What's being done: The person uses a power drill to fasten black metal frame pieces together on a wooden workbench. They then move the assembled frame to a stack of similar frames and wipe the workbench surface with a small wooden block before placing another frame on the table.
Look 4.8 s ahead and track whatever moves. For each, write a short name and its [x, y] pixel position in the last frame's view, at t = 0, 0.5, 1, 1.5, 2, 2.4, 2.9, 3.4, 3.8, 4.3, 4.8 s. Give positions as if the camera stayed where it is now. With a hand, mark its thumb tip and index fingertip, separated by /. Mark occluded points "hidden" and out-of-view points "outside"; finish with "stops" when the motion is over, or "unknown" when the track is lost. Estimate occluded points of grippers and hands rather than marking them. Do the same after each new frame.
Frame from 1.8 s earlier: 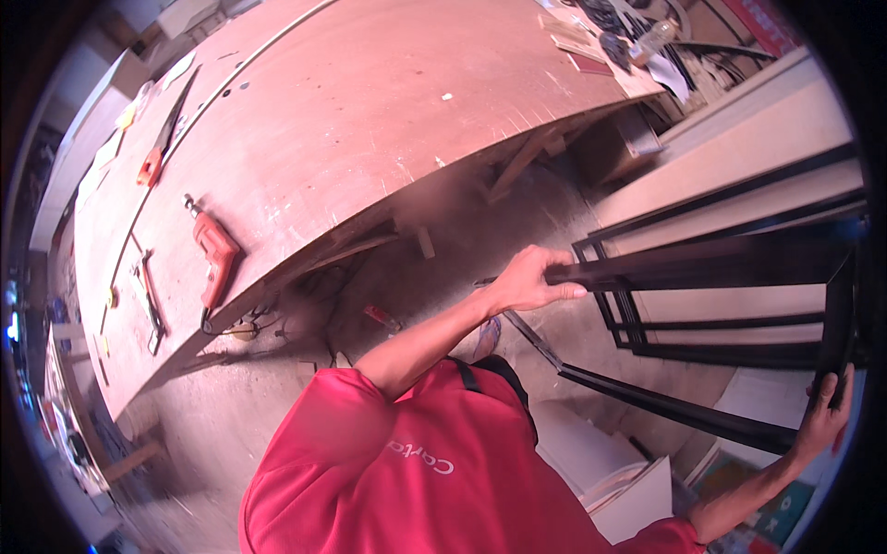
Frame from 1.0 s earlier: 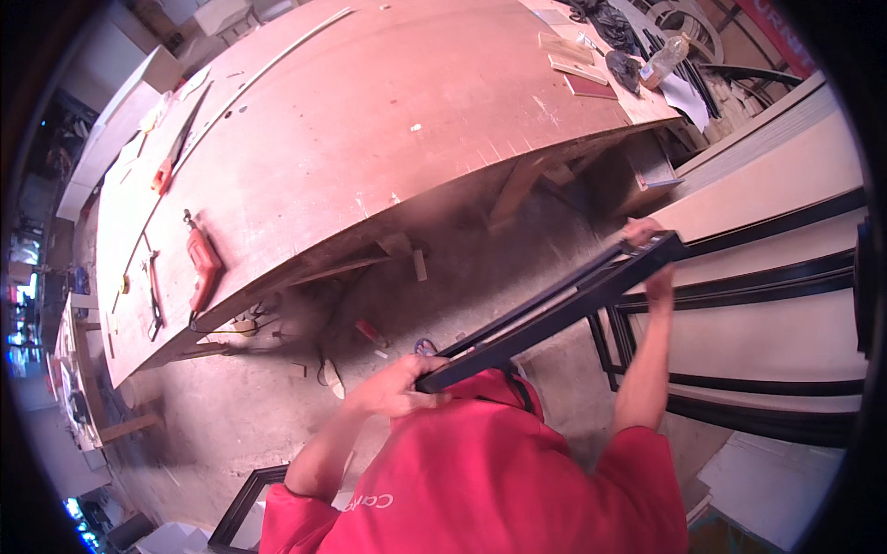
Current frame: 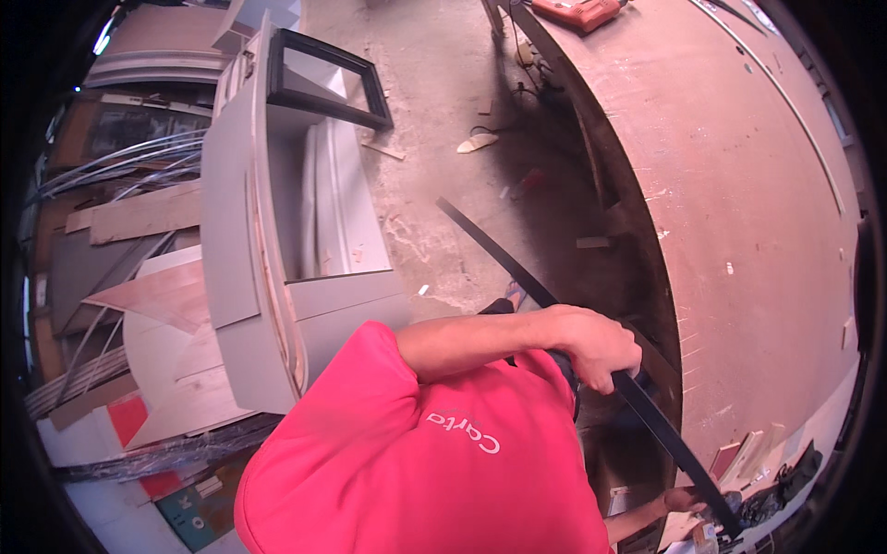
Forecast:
large black rectangular metal frame: [610, 371] [610, 316] [628, 265] [602, 233] [492, 257] [463, 292] [486, 291] [495, 279] [491, 275] [496, 269] [482, 266]
small wooden block with one dark red face: [723, 461] [723, 461] [723, 461] [723, 461] [723, 461] [723, 461] [721, 488] [720, 498] [698, 497] [740, 412] [736, 362]
wooden block with a round hole: [743, 458] [743, 458] [743, 458] [743, 458] [743, 458] [741, 454] [746, 467] [732, 485] stops
left hand: [600, 387]/[606, 380] [646, 299]/[622, 282] [582, 178]/[563, 183] [452, 178]/[462, 178] [391, 281]/[380, 263] [407, 324]/[391, 318] [434, 328]/[419, 330] [442, 320]/[429, 321] [444, 313]/[431, 315] [446, 306]/[433, 309] [438, 310]/[425, 315]
right hand: [706, 495]/[714, 478] [751, 447]/[762, 438] [710, 441]/[708, 434] [678, 338]/[672, 323] [721, 453]/[740, 465] [691, 473]/[733, 463] [698, 489]/[709, 486] [692, 499]/[699, 506] [663, 498]/[671, 503] [703, 416]/[707, 418] [701, 386]/[702, 385]

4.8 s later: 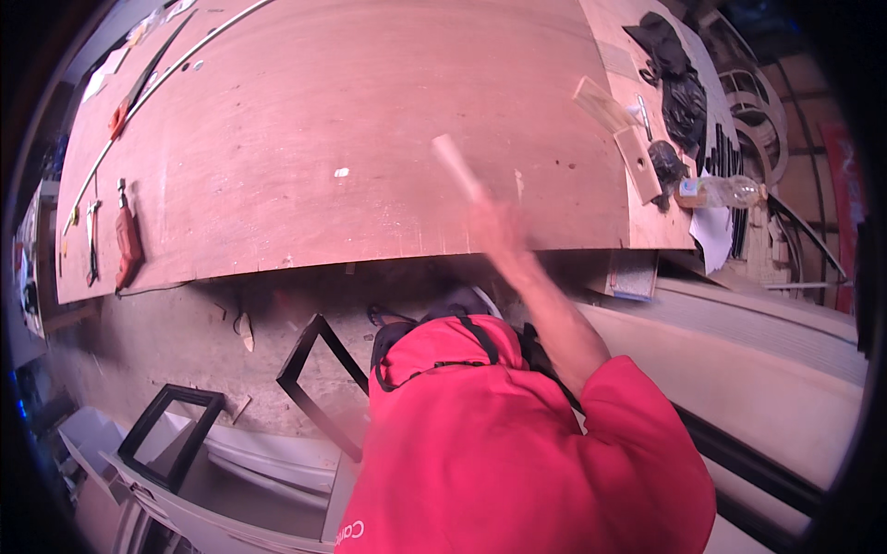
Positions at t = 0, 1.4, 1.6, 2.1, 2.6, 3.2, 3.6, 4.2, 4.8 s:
large black rectangular metal frame: [333, 391] [328, 423] [325, 422] [335, 431] [340, 432] [354, 427] [356, 426] [348, 436] [340, 437]
small wooden block with one dark red face: [459, 169] [579, 110] [483, 116] [571, 73] [535, 45] [437, 46] [279, 211] [267, 299] [249, 308]
left hand: [361, 441]/[364, 451] [344, 444]/[359, 457] [344, 447]/[359, 459] [357, 462]/[370, 467] [372, 461]/[390, 473] [378, 448]/[395, 457] [373, 445]/[385, 452] [361, 450]/[375, 460] [353, 454]/[365, 462]
right hand: [490, 206]/[492, 201] [579, 132]/[586, 131] [508, 152]/[507, 147] [568, 94]/[576, 94] [534, 70]/[536, 75] [448, 68]/[453, 67] [335, 221]/[335, 218] [323, 289]/[314, 274] [303, 292]/[303, 284]

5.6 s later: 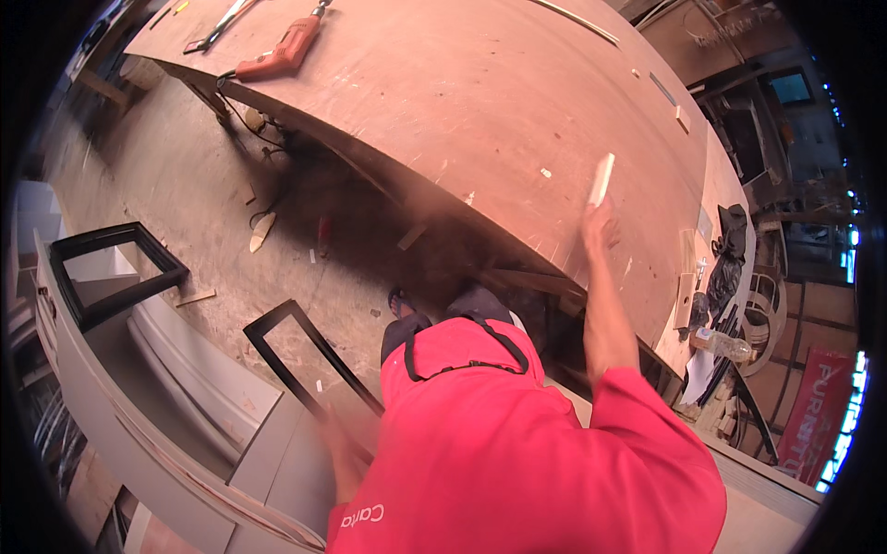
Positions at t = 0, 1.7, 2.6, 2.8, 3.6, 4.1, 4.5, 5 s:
large black rectangular metal frame: [322, 381] [315, 396] [355, 405] [363, 409] [336, 396] [317, 392] [316, 376] [319, 376]
small wooden block with one dark red face: [603, 181] [398, 118] [395, 13] [350, 53] [338, 187] [366, 222] [629, 100] [588, 46]
left hand: [326, 403]/[333, 417] [339, 422]/[345, 432] [387, 428]/[405, 436] [396, 427]/[414, 435] [368, 418]/[389, 428] [338, 419]/[353, 432] [350, 410]/[350, 419] [346, 416]/[344, 435]
right hand: [587, 199]/[588, 203] [422, 136]/[426, 130] [407, 31]/[405, 29] [366, 67]/[365, 64] [401, 190]/[392, 181] [415, 219]/[400, 211] [623, 111]/[630, 118] [584, 64]/[588, 64]

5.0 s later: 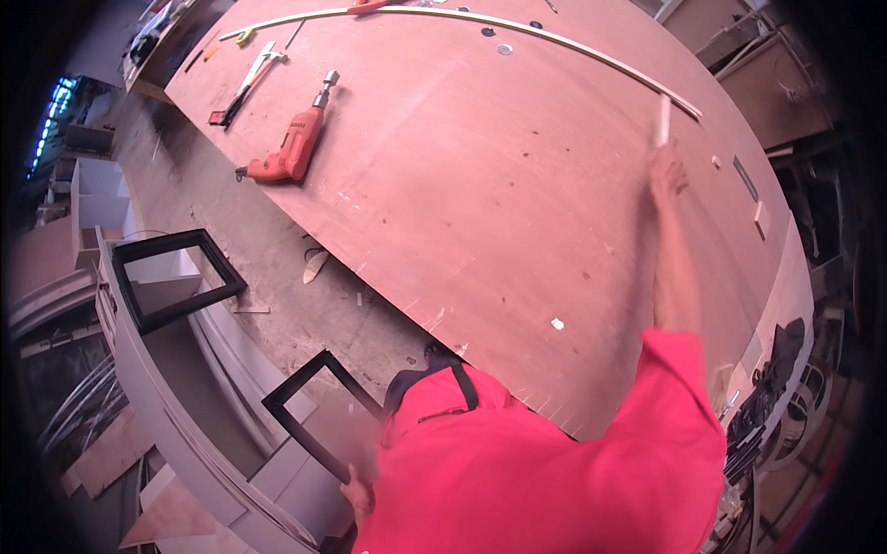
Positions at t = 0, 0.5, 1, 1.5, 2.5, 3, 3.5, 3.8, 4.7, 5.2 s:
large black rectangular metal frame: [337, 425] [341, 442] [357, 453] [358, 462] [339, 435] [327, 409] [316, 394] [313, 394] [334, 399] [322, 399]
small wooden block with one dark red face: [663, 122] [501, 95] [496, 55] [391, 110] [291, 270] [361, 359] [682, 343] [586, 300] [543, 408] [581, 347]
left hand: [350, 464]/[348, 473] [362, 482]/[368, 488] [381, 487]/[391, 496] [383, 491]/[392, 497] [356, 463]/[362, 473] [334, 433]/[339, 444] [313, 409]/[316, 427] [310, 419]/[314, 437] [325, 424]/[329, 441] [320, 426]/[325, 440]
right hand: [655, 149]/[661, 146] [526, 135]/[532, 136] [508, 88]/[513, 79] [403, 136]/[405, 135] [337, 276]/[333, 265] [418, 358]/[414, 350] [675, 358]/[686, 358] [581, 348]/[582, 340] [582, 431]/[585, 426] [571, 390]/[572, 383]

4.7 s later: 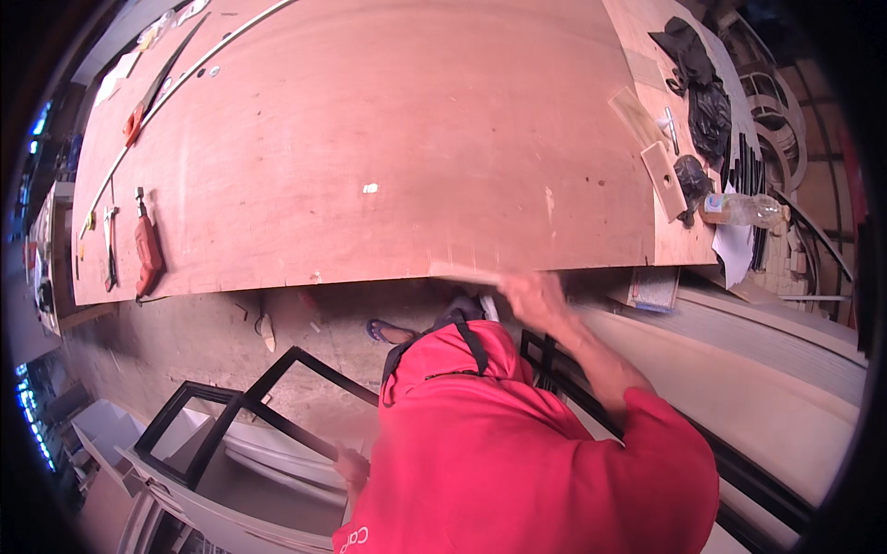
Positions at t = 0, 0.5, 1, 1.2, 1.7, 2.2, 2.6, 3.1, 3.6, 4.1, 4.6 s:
large black rectangular metal frame: [326, 413] [318, 420] [334, 432] [340, 435] [353, 437] [347, 440] [345, 435] [342, 425] [331, 415] [322, 406] [317, 407]
small wooden block with one dark red face: [466, 274] [442, 193] [481, 66] [294, 166] [310, 95] [215, 271] [203, 268] [321, 130] [313, 269] [349, 346] [585, 130]
left hand: [334, 439]/[350, 451] [333, 444]/[347, 453] [351, 450]/[364, 460] [356, 447]/[369, 457] [363, 446]/[377, 454] [351, 444]/[365, 450] [354, 441]/[366, 447] [348, 431]/[361, 439] [334, 424]/[347, 433] [323, 418]/[335, 430] [322, 428]/[337, 439]
right hand: [526, 265]/[528, 258] [472, 236]/[471, 231] [476, 90]/[487, 91] [320, 189]/[324, 184] [318, 123]/[326, 114] [246, 269]/[240, 261] [237, 270]/[220, 265] [336, 155]/[345, 141] [352, 291]/[347, 274] [389, 331]/[387, 321] [609, 156]/[606, 137]

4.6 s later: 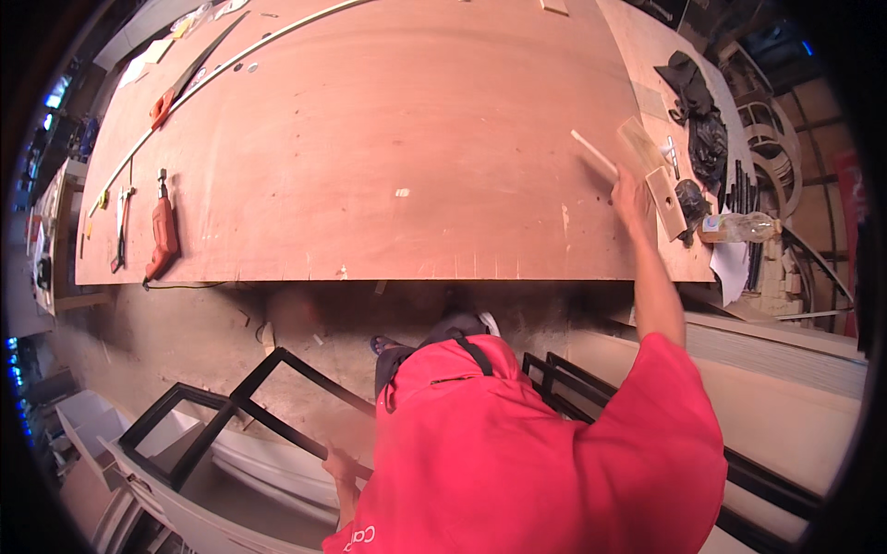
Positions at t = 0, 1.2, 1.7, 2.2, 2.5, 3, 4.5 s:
large black rectangular metal frame: [319, 415] [323, 409] [337, 416] [341, 421] [321, 435] [181, 450] [449, 70]
small wooden block with one dark red face: [596, 155] [517, 154] [491, 137] [407, 303] [599, 201] [621, 221] [613, 221]
left hand: [323, 436]/[337, 449] [335, 428]/[343, 446] [345, 430]/[355, 445] [350, 437]/[364, 446] [317, 461]/[335, 469] [198, 525]/[188, 525] [455, 101]/[481, 88]
right hand: [617, 179]/[615, 162] [543, 177]/[544, 175] [499, 170]/[501, 161] [446, 316]/[442, 304] [606, 219]/[609, 209] [631, 213]/[648, 202] [635, 149]/[629, 138]

